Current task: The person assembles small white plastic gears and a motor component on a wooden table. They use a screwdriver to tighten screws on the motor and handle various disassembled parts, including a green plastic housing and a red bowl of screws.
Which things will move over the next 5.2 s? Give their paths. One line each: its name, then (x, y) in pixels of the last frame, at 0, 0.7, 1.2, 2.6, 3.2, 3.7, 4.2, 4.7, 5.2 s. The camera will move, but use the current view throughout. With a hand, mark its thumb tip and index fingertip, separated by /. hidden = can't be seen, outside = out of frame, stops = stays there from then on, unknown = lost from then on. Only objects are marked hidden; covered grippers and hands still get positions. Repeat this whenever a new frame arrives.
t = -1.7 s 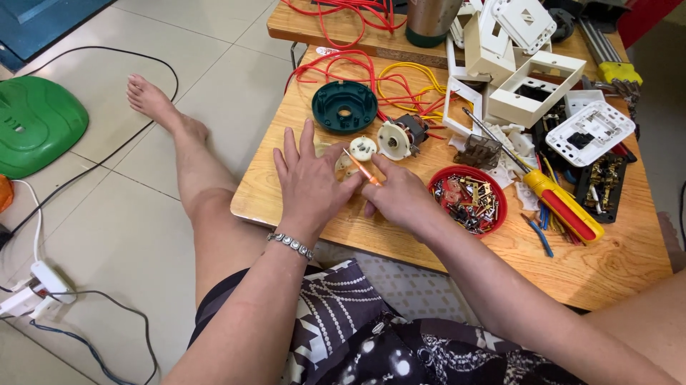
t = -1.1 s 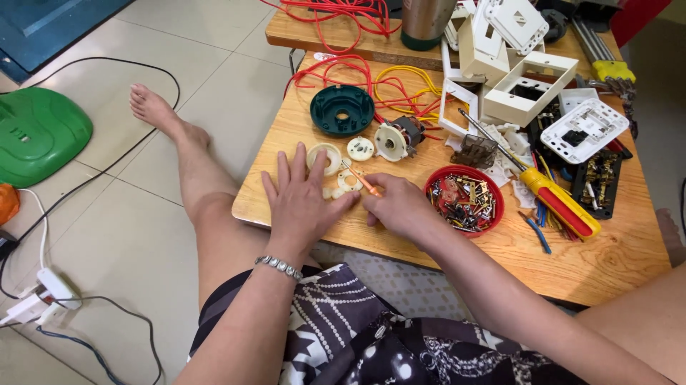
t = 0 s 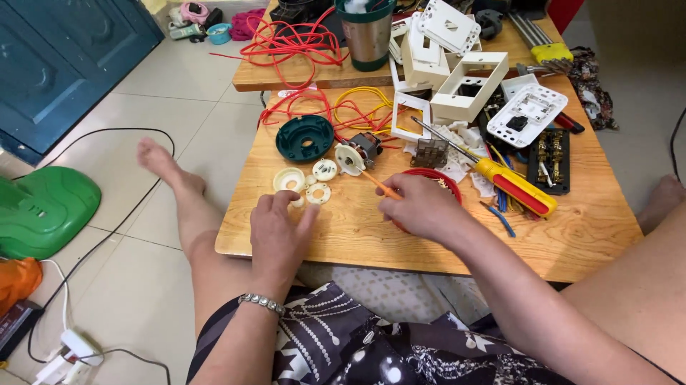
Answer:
small orange screwdriver: (383, 187) (439, 179) (444, 176) (417, 185) (437, 189) (452, 182) (416, 190) (417, 192) (429, 203)
electric motor with white plastic mount: (358, 154) (358, 154) (369, 165) (366, 163) (362, 180) (363, 181) (367, 181) stops
left hand: (315, 208)/(298, 198) (351, 175)/(343, 133) (373, 164)/(362, 161) (380, 153)/(343, 146) (375, 172)/(362, 167) (388, 180)/(352, 161) (392, 188)/(353, 160) (393, 192)/(355, 158) (394, 197)/(363, 154)
right hand: (386, 210)/(379, 198) (448, 201)/(450, 193) (454, 197)/(455, 191) (432, 208)/(429, 199) (442, 208)/(440, 202) (448, 203)/(450, 183) (429, 208)/(420, 197) (431, 202)/(420, 197) (434, 196)/(430, 207)

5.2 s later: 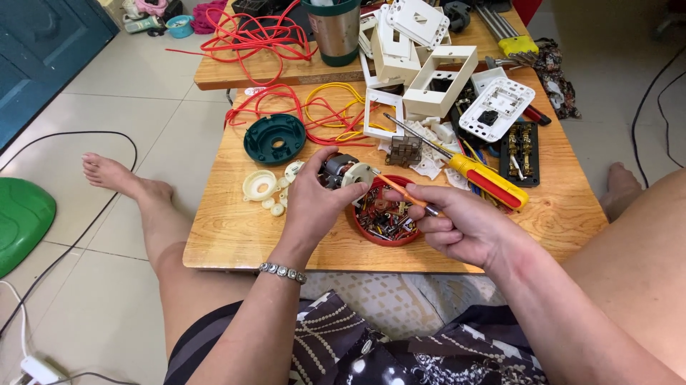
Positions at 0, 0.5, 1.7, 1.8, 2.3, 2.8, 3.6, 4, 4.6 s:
right hand: (407, 184)/(405, 196) (413, 202)/(402, 190) (406, 205)/(399, 190) (406, 204)/(397, 184) (413, 193)/(406, 212) (407, 205)/(400, 186) (411, 202)/(403, 184) (410, 201)/(404, 183) (413, 194)/(401, 182)

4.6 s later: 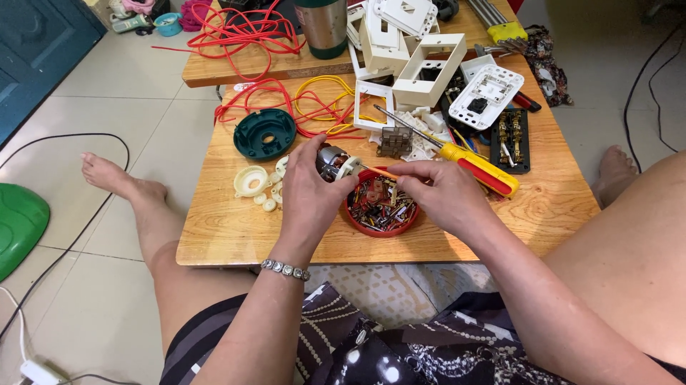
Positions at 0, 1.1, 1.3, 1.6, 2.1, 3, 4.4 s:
small orange screwdriver: (389, 175) (386, 198) (383, 201) (384, 202) (385, 198) (388, 190) (398, 196)
electric motor with white plastic mount: (339, 165) (323, 160) stops
left hand: (357, 181)/(324, 136) (344, 170)/(318, 137) stops
right hand: (403, 187)/(392, 176) (404, 206)/(392, 201) (401, 208)/(391, 202) (398, 210)/(387, 204) (403, 205)/(391, 200) (404, 199)/(395, 194) (412, 204)/(403, 198)

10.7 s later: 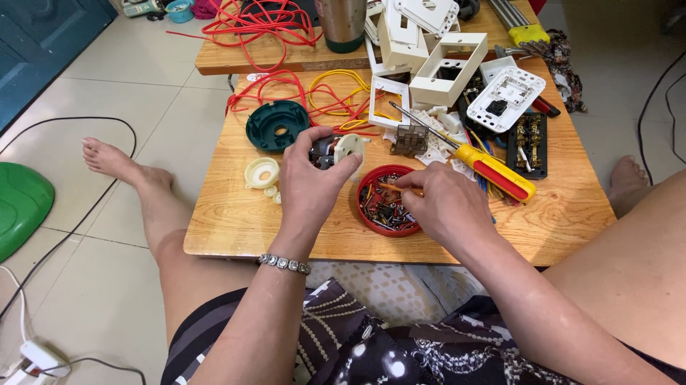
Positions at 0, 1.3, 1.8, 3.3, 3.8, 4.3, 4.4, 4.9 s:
small orange screwdriver: (397, 188) (396, 186) (395, 189) (411, 184) (419, 184) (419, 203) (417, 202) (420, 190)
electric motor with white plastic mount: (338, 152) (339, 152) (338, 151) (333, 148) (322, 150) (325, 148) (326, 147) (330, 146)
left hand: (361, 159)/(330, 133) (362, 161)/(332, 133) (361, 159)/(331, 132) (346, 142)/(318, 130) (325, 127)/(314, 139) (322, 125)/(319, 139) (325, 123)/(320, 138) (329, 123)/(325, 135)
right hand: (410, 193)/(402, 188) (411, 193)/(401, 188) (407, 194)/(399, 190) (425, 193)/(416, 188) (434, 192)/(424, 186) (437, 208)/(430, 208) (435, 208)/(428, 207) (435, 197)/(427, 193)

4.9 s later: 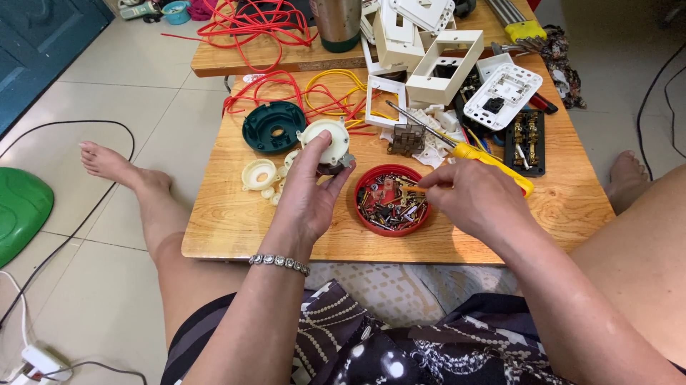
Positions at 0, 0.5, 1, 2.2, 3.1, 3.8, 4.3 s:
small orange screwdriver: (418, 189) (391, 160) (392, 167) (394, 173) stops
electric motor with white plastic mount: (327, 147) (334, 151) (342, 151) (347, 153) stops
left hand: (325, 123)/(321, 135) (357, 148)/(323, 127) (366, 161)/(330, 126) (374, 165)/(350, 126) stops
right hand: (433, 196)/(425, 192) (408, 178)/(398, 164) (408, 180)/(399, 170) (410, 178)/(399, 172) (409, 190)/(402, 182) (413, 185)/(404, 200) (407, 194)/(400, 182)

